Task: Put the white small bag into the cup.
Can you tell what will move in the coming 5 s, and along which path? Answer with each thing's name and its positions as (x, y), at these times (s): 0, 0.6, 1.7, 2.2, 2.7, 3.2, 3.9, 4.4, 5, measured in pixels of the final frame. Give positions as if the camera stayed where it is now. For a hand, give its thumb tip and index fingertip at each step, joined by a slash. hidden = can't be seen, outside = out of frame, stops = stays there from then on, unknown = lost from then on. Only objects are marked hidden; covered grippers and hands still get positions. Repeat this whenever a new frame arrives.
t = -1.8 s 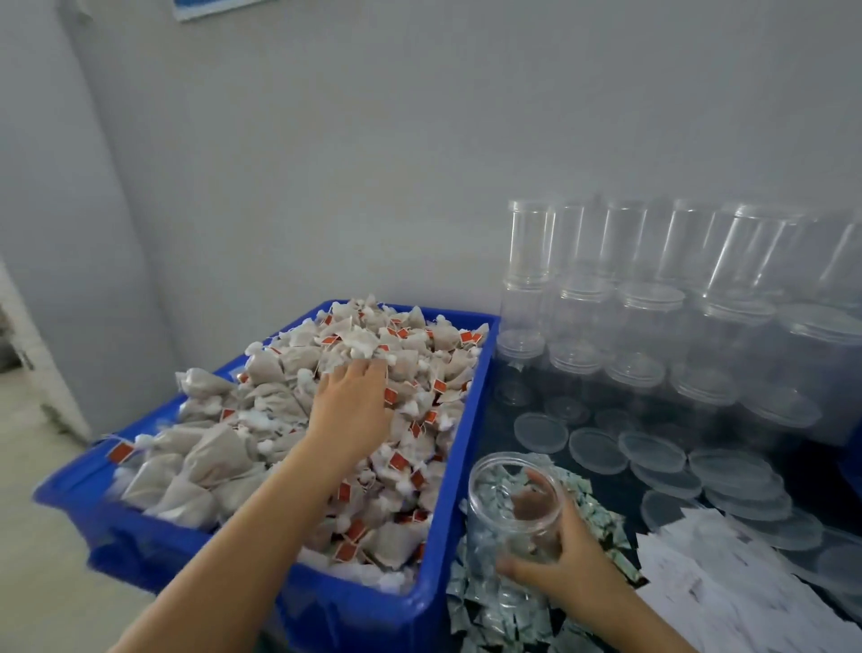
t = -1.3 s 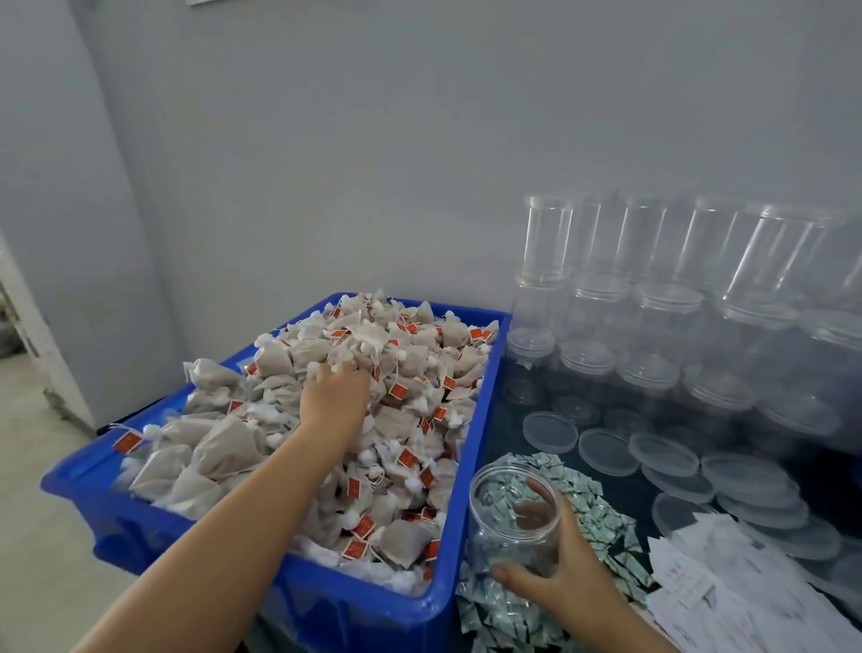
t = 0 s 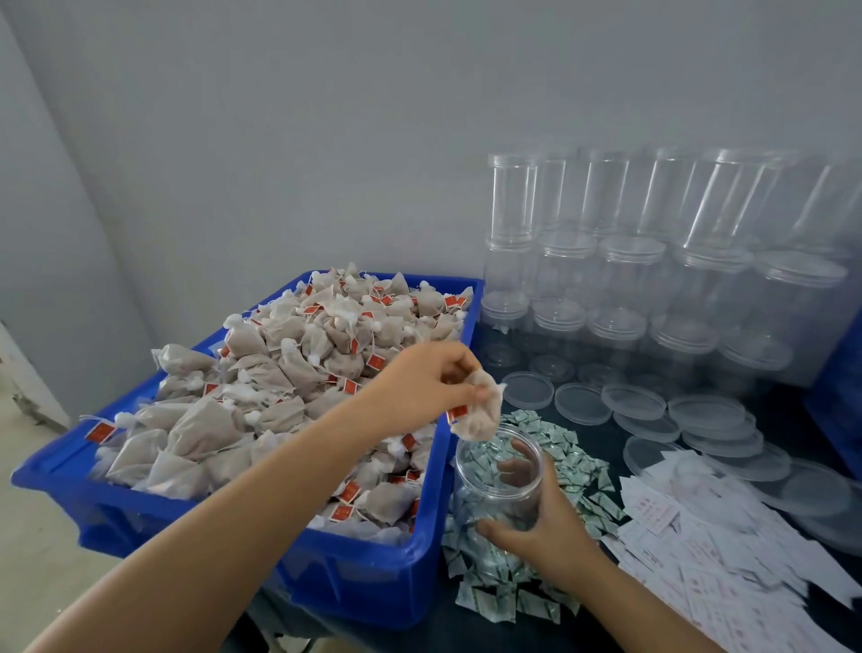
small white bag with red tag: (477, 408) (511, 478) (487, 528) (488, 530) (488, 528) (492, 527) (491, 530) (492, 527) hidden
small white bag with red tag: hidden hidden hidden hidden (371, 386) (451, 425) (536, 461) (513, 442) (512, 511)
left hand: (489, 390)/(482, 385) (512, 462)/(516, 455) (341, 382)/(348, 359) (337, 353)/(335, 358) (376, 356)/(380, 348) (504, 332)/(521, 330) (561, 339)/(579, 339) (550, 347)/(566, 346) (530, 426)/(538, 425)
right hand: (475, 530)/(504, 442) (472, 528)/(494, 457) (470, 538)/(512, 440) (470, 535)/(512, 442) (469, 534)/(515, 438) (473, 530)/(514, 440) (472, 526)/(512, 495) (473, 528)/(506, 439) (472, 530)/(506, 445)

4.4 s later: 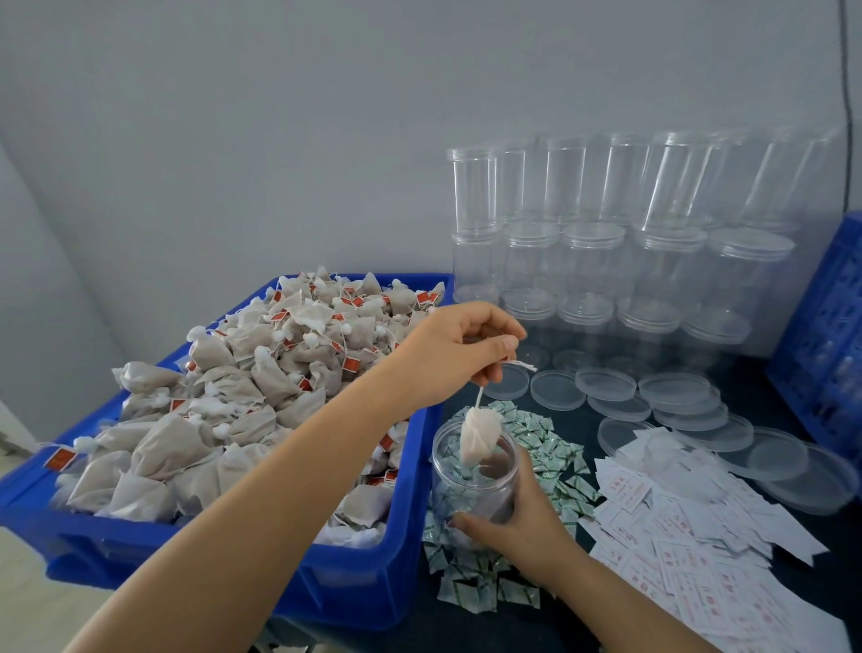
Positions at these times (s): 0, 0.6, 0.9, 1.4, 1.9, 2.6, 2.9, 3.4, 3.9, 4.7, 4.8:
small white bag with red tag: (480, 435) (485, 503) (486, 503) (482, 505) (485, 505) (486, 504) (484, 504) (487, 507) hidden hidden hidden
small white bag with red tag: hidden hidden hidden hidden hidden (372, 362) (435, 365) (488, 410) (483, 485) stops
left hand: (511, 338)/(525, 336) (498, 417)/(506, 415) (485, 419)/(492, 415) (363, 347)/(365, 342) (314, 383)/(320, 366) (381, 355)/(367, 373) (435, 355)/(434, 356) (494, 415)/(485, 409) (487, 414)/(480, 400) (329, 349)/(328, 323) (329, 357)/(329, 330)

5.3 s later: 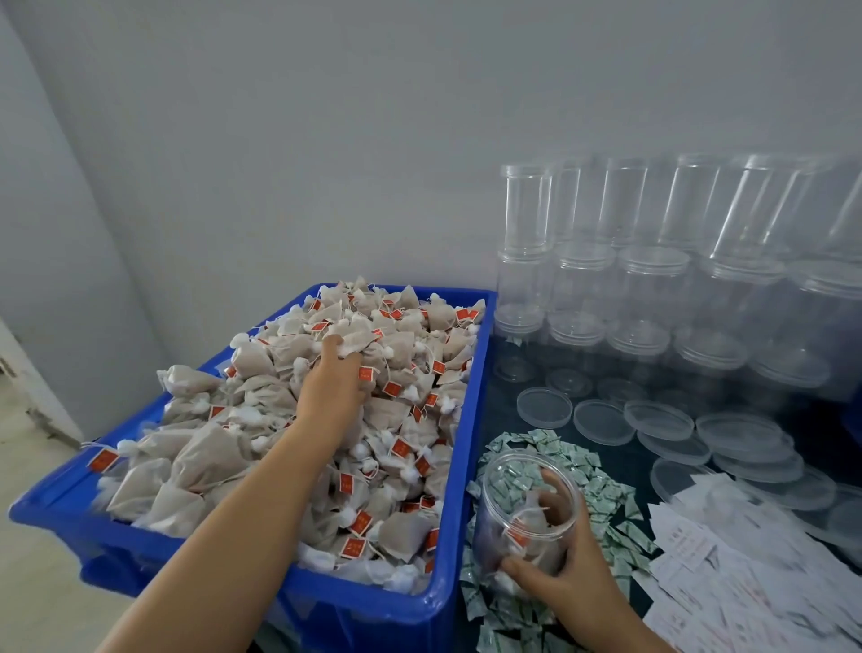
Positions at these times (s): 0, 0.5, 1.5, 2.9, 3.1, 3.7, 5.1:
small white bag with red tag: hidden (383, 407) (535, 477) (528, 540) stops
small white bag with red tag: hidden hidden hidden hidden (419, 481) (410, 490) (544, 456)
left hand: (359, 391)/(358, 359) (402, 378)/(391, 370) (540, 461)/(533, 444) (421, 490)/(429, 478) (418, 478)/(427, 464) (404, 479)/(413, 469) (548, 429)/(545, 436)
right hand: (500, 583)/(532, 469) (499, 579)/(535, 467) (497, 564)/(528, 471) (494, 570)/(543, 462) (494, 572)/(543, 456) (495, 553)/(556, 468) (501, 561)/(551, 464)

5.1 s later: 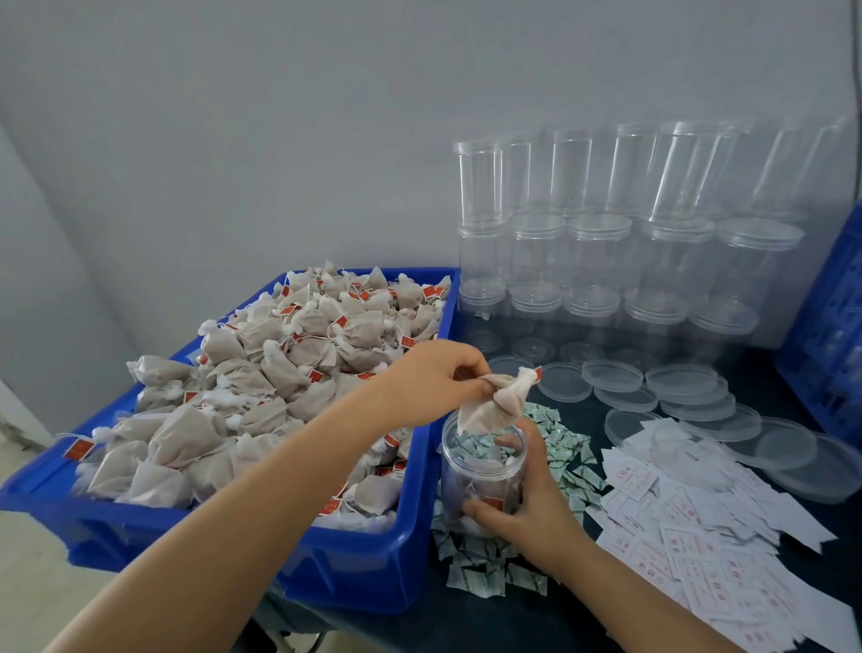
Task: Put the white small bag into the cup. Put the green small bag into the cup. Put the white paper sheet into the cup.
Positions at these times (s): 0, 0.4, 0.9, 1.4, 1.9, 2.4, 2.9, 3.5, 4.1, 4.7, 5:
clear plastic jar: (482, 471) (484, 475) (483, 475) (572, 459) (664, 494) (674, 509) (670, 513) (676, 511) (799, 533) (819, 540) (839, 546)
small white bag with red tag: (494, 407) (493, 440) (492, 465) (579, 449) (668, 483) (679, 494) (671, 495) (686, 506) (801, 527) (820, 531) (839, 538)
small green packet: hidden hidden hidden hidden hidden hidden (646, 431) (662, 527) (781, 557) (801, 564) (820, 569)
left hand: (497, 382)/(495, 389) (489, 410)/(481, 417) (490, 414)/(498, 409) (483, 420)/(486, 412) (526, 536)/(506, 521) (535, 514)/(521, 503) (639, 436)/(639, 433) (711, 463)/(705, 460) (686, 525)/(660, 486) (686, 503)/(657, 490) (676, 505)/(668, 495)
right hand: (464, 505)/(503, 415) (459, 504)/(499, 409) (458, 513)/(507, 407) (547, 500)/(585, 404) (641, 547)/(682, 441) (654, 563)/(693, 454) (644, 568)/(682, 465) (648, 558)/(684, 461) (758, 585)/(822, 476) (774, 592)/(855, 489) (793, 600)/outside

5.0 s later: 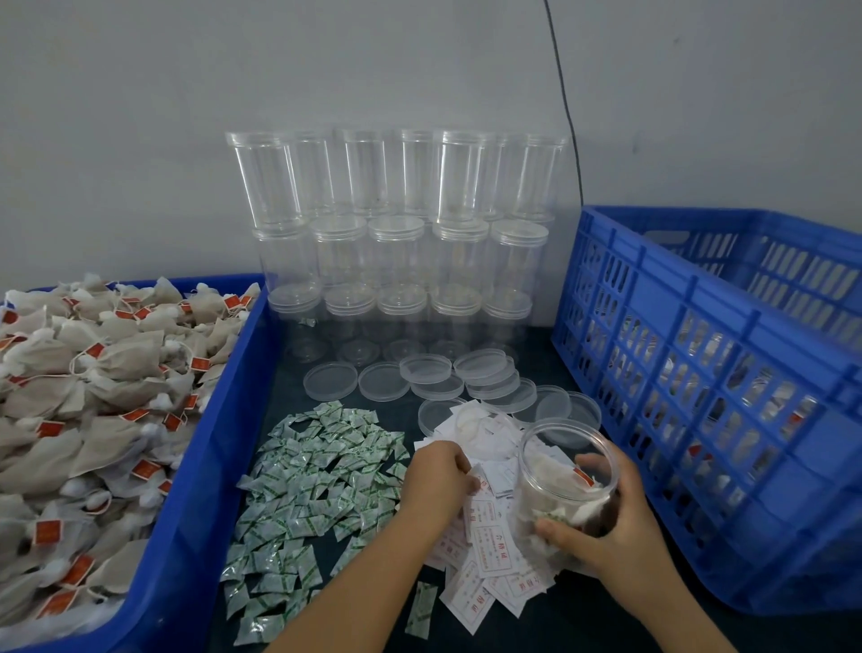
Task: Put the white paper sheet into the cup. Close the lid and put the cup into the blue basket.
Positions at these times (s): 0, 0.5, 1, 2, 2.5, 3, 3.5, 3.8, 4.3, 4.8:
clear plastic jar: (563, 490) (564, 490) (527, 475) (513, 473) (499, 461) (506, 446) (633, 278) (785, 163) (821, 274) (818, 334)
small white bag with red tag: (563, 483) (565, 482) (527, 469) (520, 476) hidden hidden hidden hidden hidden hidden
small green packet: (552, 513) (555, 513) (517, 499) (503, 500) (492, 497) (502, 488) (622, 296) (760, 172) (798, 293) hidden
white paper slip with red print: (477, 481) (470, 471) (505, 404) (501, 453) (479, 455) (491, 437) (605, 249) (774, 131) (802, 258) (788, 333)
left hand: (474, 480)/(466, 473) (462, 449)/(455, 459) (492, 395)/(495, 396) (520, 448)/(466, 349) (523, 525)/(499, 431) (537, 519)/(502, 418) (587, 430)/(528, 339) (566, 424)/(539, 358) (550, 405)/(533, 348) (552, 408)/(540, 353)
right hand: (538, 545)/(579, 444) (539, 542)/(584, 441) (497, 534)/(541, 425) (474, 531)/(525, 427) (471, 529)/(508, 408) (499, 469)/(467, 353) (645, 263)/(609, 211) (790, 127)/(800, 89) (800, 279)/(824, 239) (800, 327)/(812, 275)

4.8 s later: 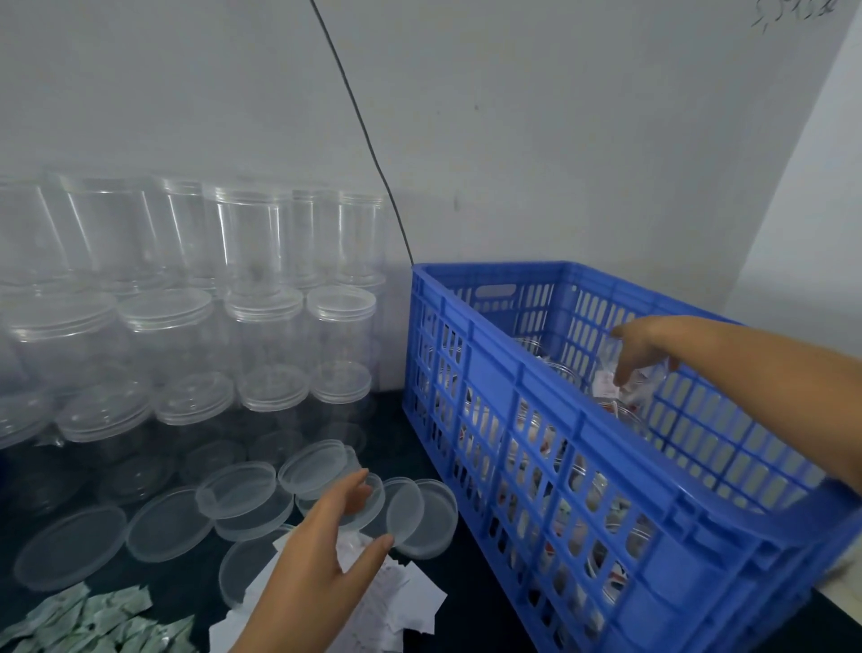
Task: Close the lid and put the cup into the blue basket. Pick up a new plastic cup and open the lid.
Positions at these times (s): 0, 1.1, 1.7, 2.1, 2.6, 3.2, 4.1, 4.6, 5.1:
clear plastic jar with lid: (256, 241) (256, 241) (256, 241) (256, 241) (256, 240) (66, 337) outside outside outside
left hand: (392, 541)/(371, 466) (350, 549)/(347, 501) outside/(56, 595) outside outside outside outside outside outside
right hand: (614, 378)/(614, 325) (541, 253)/(519, 244) (135, 317)/(153, 271) (82, 186)/(153, 127) (218, 208)/(234, 173) outside/(102, 205) outside outside (42, 614)/outside

